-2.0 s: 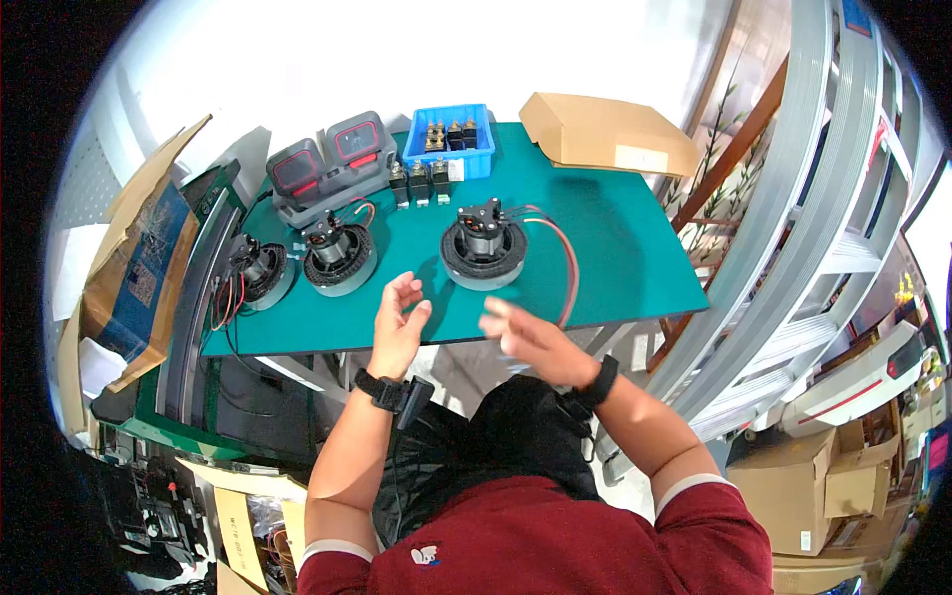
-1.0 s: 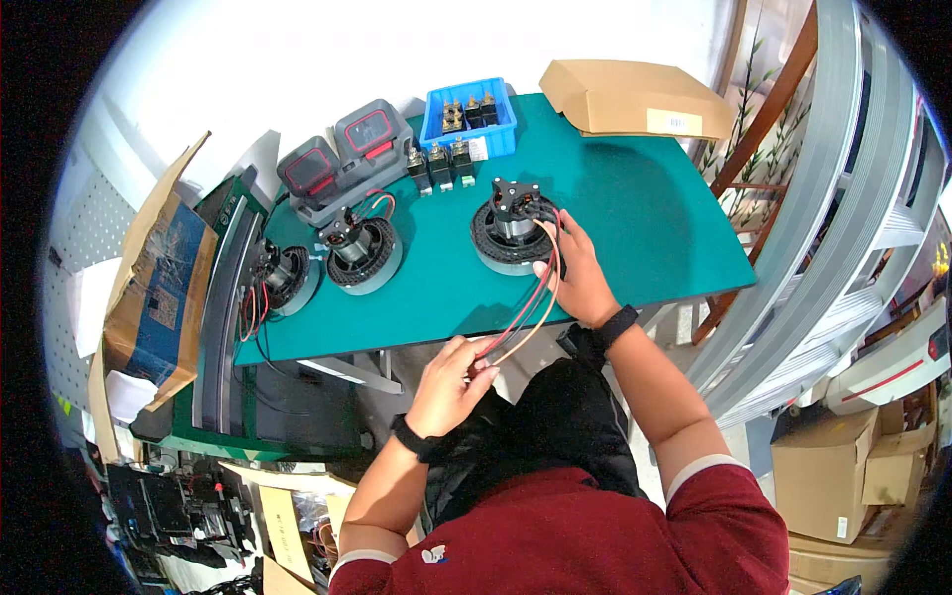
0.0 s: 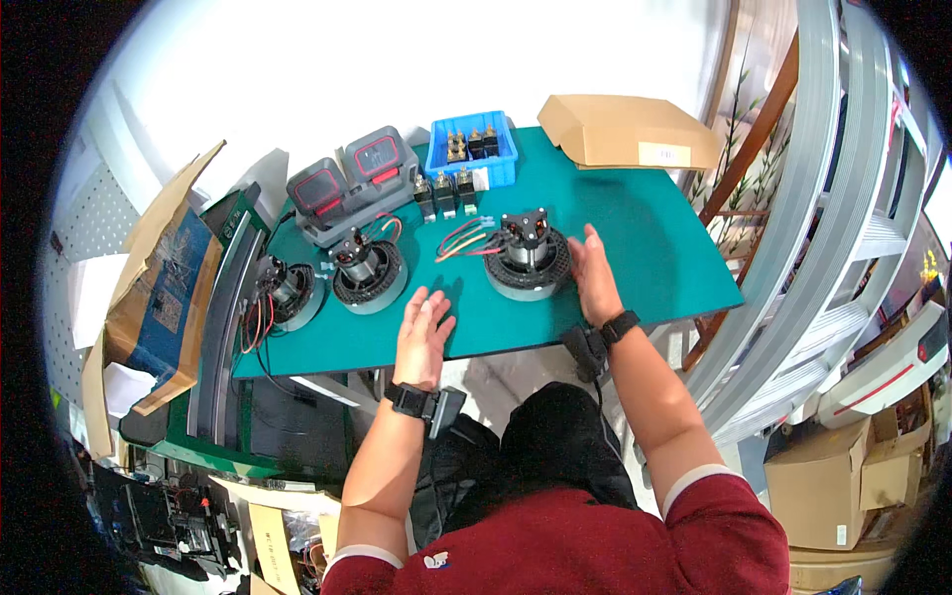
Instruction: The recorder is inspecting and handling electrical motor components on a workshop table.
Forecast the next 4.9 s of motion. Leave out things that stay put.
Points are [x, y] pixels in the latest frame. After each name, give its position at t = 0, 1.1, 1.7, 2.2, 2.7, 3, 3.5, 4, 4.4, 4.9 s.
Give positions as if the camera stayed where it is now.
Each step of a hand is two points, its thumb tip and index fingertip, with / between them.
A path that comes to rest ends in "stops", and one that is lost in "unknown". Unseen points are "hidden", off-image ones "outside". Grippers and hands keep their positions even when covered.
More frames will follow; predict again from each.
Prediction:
black and grey electric motor with wires: [527, 257] [518, 261] [513, 258] [514, 255] [509, 258] [509, 256] [520, 249] [515, 251] [509, 255] [508, 255]
left hand: [423, 303]/[425, 289] [459, 273]/[456, 259] [494, 287]/[461, 260] [499, 294]/[460, 262] [506, 313]/[462, 269] [507, 303]/[459, 269] [540, 342]/[518, 280] [534, 344]/[508, 282] [523, 324]/[471, 274] [528, 335]/[479, 275]
right hand: [591, 239]/[584, 229] [631, 251]/[609, 243] [630, 227]/[619, 214] [632, 224]/[620, 220] [646, 227]/[637, 219] [641, 228]/[626, 224] [600, 245]/[599, 243] [639, 228]/[608, 236] stops

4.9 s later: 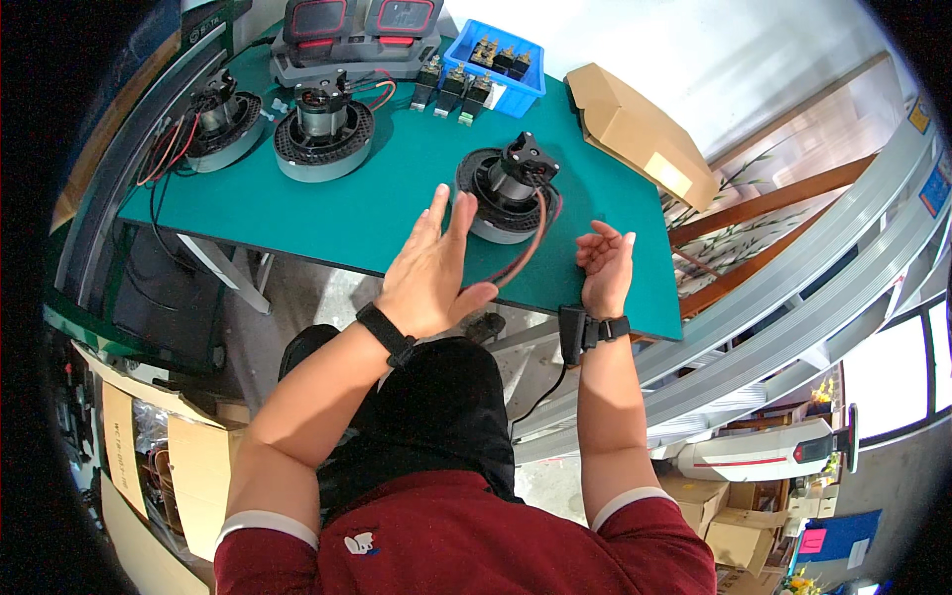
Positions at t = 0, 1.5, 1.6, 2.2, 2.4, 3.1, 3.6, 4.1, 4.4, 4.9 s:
left hand: [482, 286]/[465, 194] [381, 249]/[382, 202] [379, 259]/[378, 215] [452, 300]/[464, 253] [438, 236]/[438, 191] [409, 198]/[433, 193] [383, 186]/[402, 172] [441, 219]/[436, 180] stops
right hand: [634, 233]/[594, 224] [526, 249]/[520, 233] [514, 250]/[507, 234] [542, 249]/[531, 241] [538, 251]/[533, 235] [577, 218]/[569, 197] [609, 279]/[575, 244] [566, 192]/[552, 172] [499, 198]/[544, 127] [499, 199]/[526, 139]

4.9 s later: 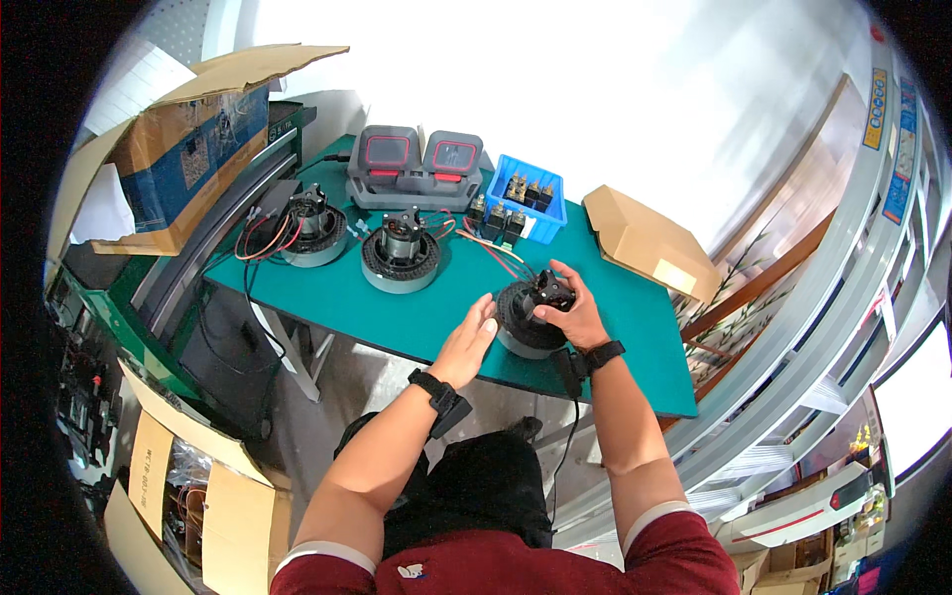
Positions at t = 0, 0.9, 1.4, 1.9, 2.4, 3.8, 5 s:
black and grey electric motor with wires: [534, 314] [543, 323] [550, 319] [557, 313] [547, 312] [551, 311] [548, 302]
right hand: [535, 312]/[553, 263] [539, 321]/[570, 286] [557, 310]/[587, 289] [565, 300]/[596, 290] [552, 291]/[580, 271] [629, 351]/[600, 352] [647, 358]/[640, 375]

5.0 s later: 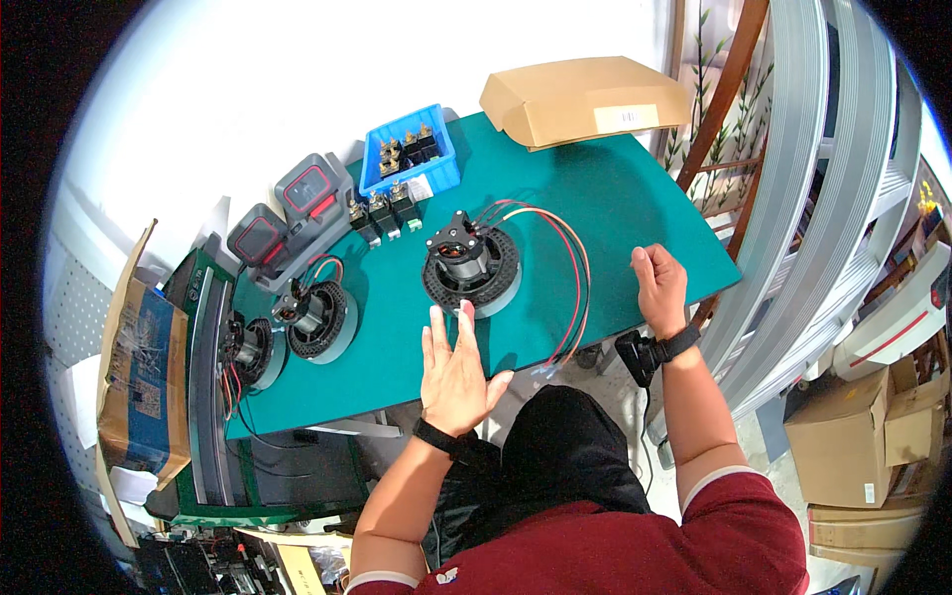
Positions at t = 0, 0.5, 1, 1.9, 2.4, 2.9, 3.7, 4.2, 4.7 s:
black and grey electric motor with wires: [470, 266] [469, 269] [468, 270] [470, 268] [469, 270] [469, 269] [476, 266] [482, 274] [492, 284]
left hand: [503, 377]/[460, 311] [501, 406]/[428, 340] [474, 403]/[475, 378] [547, 411]/[548, 363] [473, 367]/[444, 333] [544, 405]/[545, 385] [506, 370]/[478, 303] [516, 374]/[493, 311] [479, 374]/[454, 314]

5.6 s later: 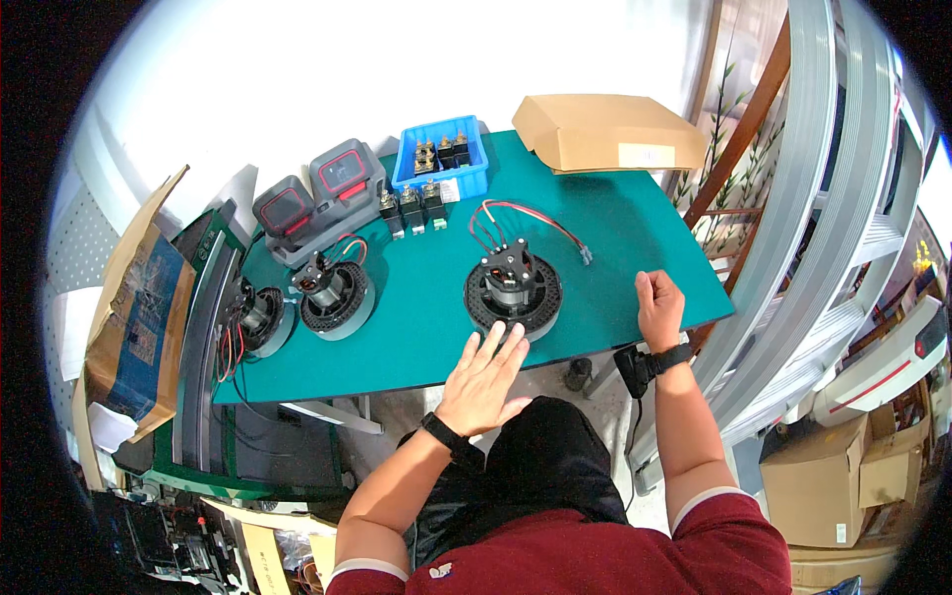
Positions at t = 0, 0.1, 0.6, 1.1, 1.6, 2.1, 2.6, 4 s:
left hand: [519, 403]/[517, 338] [522, 403]/[519, 342] [521, 410]/[505, 340] [510, 406]/[498, 339] [523, 419]/[505, 349] [512, 394]/[473, 329] [513, 428]/[508, 385] [512, 431]/[504, 400]
right hand: [640, 272]/[643, 287] [640, 272]/[643, 287] [640, 272]/[643, 287] [676, 268]/[665, 280] [664, 272]/[652, 285] [628, 318]/[617, 319] [535, 405]/[542, 371] [526, 415]/[523, 388]

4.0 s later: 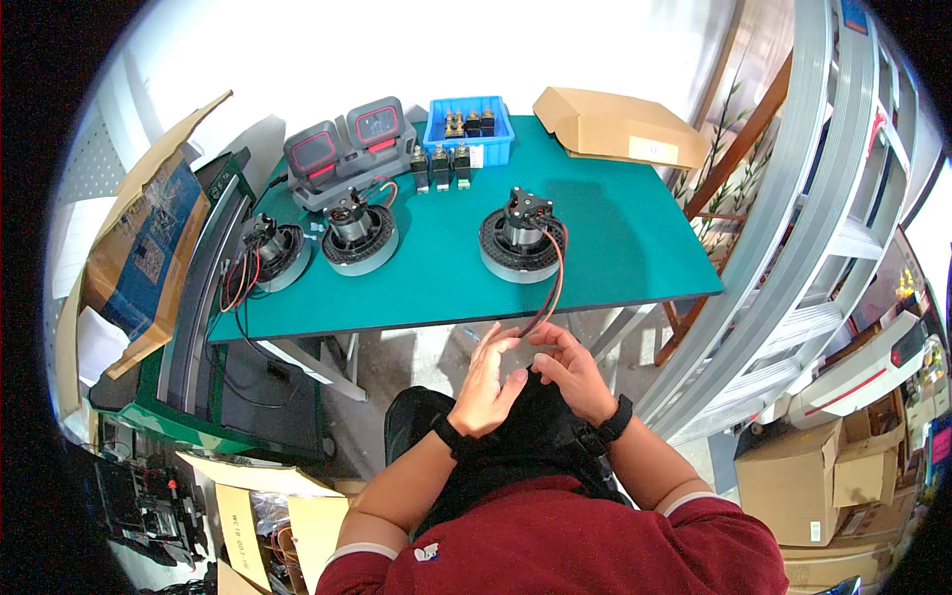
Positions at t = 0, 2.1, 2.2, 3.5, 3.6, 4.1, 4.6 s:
left hand: [522, 374]/[517, 342] [494, 350]/[491, 349] [501, 355]/[498, 353] [432, 374]/[475, 385] [442, 387]/[468, 396] [432, 380]/[435, 371] [401, 355]/[404, 343]
right hand: [538, 358]/[534, 334] [531, 335]/[523, 330] [526, 341]/[516, 335] [535, 360]/[522, 366] [534, 368]/[515, 371] [571, 270]/[584, 237] [512, 255]/[546, 192]

